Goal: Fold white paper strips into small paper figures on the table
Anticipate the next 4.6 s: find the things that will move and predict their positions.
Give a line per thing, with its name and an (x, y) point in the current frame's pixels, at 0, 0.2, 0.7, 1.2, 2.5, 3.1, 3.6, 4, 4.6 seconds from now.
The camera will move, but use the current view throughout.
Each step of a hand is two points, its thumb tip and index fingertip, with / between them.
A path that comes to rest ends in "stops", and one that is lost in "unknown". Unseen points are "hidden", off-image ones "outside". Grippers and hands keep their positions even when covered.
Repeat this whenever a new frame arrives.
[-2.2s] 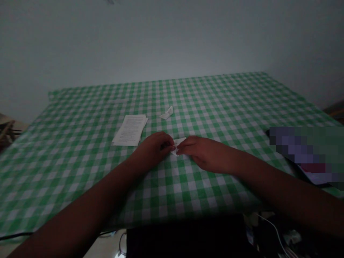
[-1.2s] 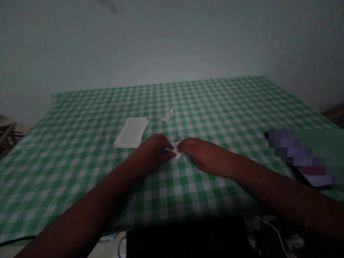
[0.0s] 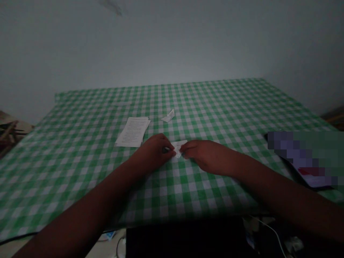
left hand: (175, 153)/(174, 151) (175, 153)/(175, 152) (172, 150)/(174, 151) (170, 149)/(173, 150) (175, 156)/(174, 150) (176, 157)/(175, 150) (165, 146)/(164, 142) (162, 143)/(166, 141) (173, 152)/(176, 150)
right hand: (193, 157)/(183, 161) (190, 158)/(175, 159) (191, 158)/(178, 159) (189, 160)/(174, 158) (190, 158)/(178, 163) (190, 158)/(179, 163) (193, 157)/(179, 160) (189, 157)/(180, 160) (186, 157)/(175, 160)

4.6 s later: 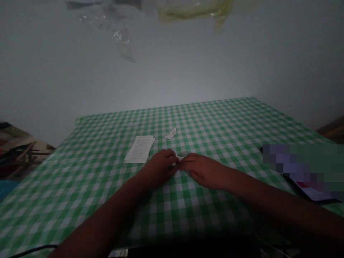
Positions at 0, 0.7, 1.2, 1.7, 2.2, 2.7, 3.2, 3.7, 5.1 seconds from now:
folded white paper: (180, 159) (184, 167) (179, 169) (178, 168) (178, 167) stops
left hand: (177, 168)/(179, 166) (176, 171)/(183, 169) (169, 166)/(178, 168) (176, 178)/(177, 166) (175, 174)/(177, 167) (175, 172)/(177, 167) (176, 171)/(179, 170) (175, 169)/(175, 165) (178, 169)/(176, 169)
right hand: (188, 172)/(178, 175) (194, 159)/(181, 158) (188, 168)/(175, 164) (185, 171)/(180, 167) (184, 169)/(182, 169) (184, 172)/(182, 170) (184, 168)/(183, 171) stops

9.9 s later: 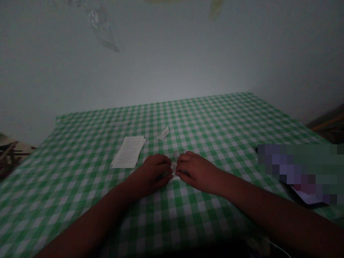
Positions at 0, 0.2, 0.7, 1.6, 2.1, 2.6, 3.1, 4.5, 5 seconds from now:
folded white paper: (174, 170) (174, 170) (174, 173) (175, 169) (175, 165) (171, 162) (171, 162) (177, 167) (178, 168)
left hand: (171, 177)/(172, 176) (171, 176)/(172, 175) (170, 176)/(171, 176) (170, 170)/(170, 168) (168, 169)/(173, 165) (167, 165)/(170, 161) (166, 164)/(170, 160) (172, 175)/(175, 166) (173, 175)/(176, 165)
right hand: (177, 174)/(177, 176) (177, 174)/(177, 176) (178, 174)/(179, 175) (176, 166)/(179, 164) (177, 162)/(178, 158) (176, 175)/(167, 168) (176, 176)/(166, 167) (182, 161)/(183, 157) (183, 158)/(184, 154)

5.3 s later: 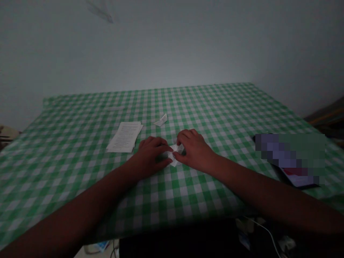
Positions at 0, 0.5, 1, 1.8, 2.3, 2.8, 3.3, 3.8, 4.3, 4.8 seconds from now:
right hand: (174, 153)/(178, 146) (175, 153)/(179, 146) (175, 151)/(179, 145) (176, 149)/(180, 145) (181, 143)/(184, 140) (174, 163)/(176, 153) (177, 157)/(180, 149) (177, 161)/(179, 154) (181, 144)/(185, 140) (182, 142)/(187, 138)

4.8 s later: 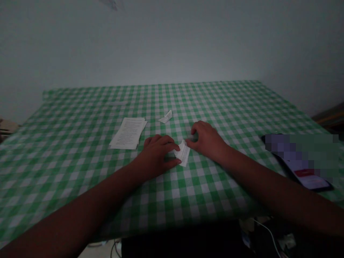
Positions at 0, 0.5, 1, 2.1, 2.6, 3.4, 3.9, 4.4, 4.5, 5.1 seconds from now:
folded white paper: (183, 153) (182, 152) (182, 152) (174, 153) (177, 151) (176, 156) (176, 157) (176, 153) stops
left hand: (178, 162)/(180, 152) (178, 161)/(178, 151) (177, 161)/(178, 150) (167, 157)/(179, 146) (174, 165)/(176, 149) (172, 165)/(176, 155) (171, 164)/(176, 155) (171, 160)/(175, 155) stops
right hand: (187, 140)/(193, 136) (183, 154)/(187, 145) (189, 138)/(192, 134) (180, 164)/(176, 163) (191, 151)/(179, 147) (184, 162)/(183, 158) (182, 166)/(182, 159) (181, 159)/(181, 160) (181, 156)/(180, 158) (181, 150)/(183, 151)

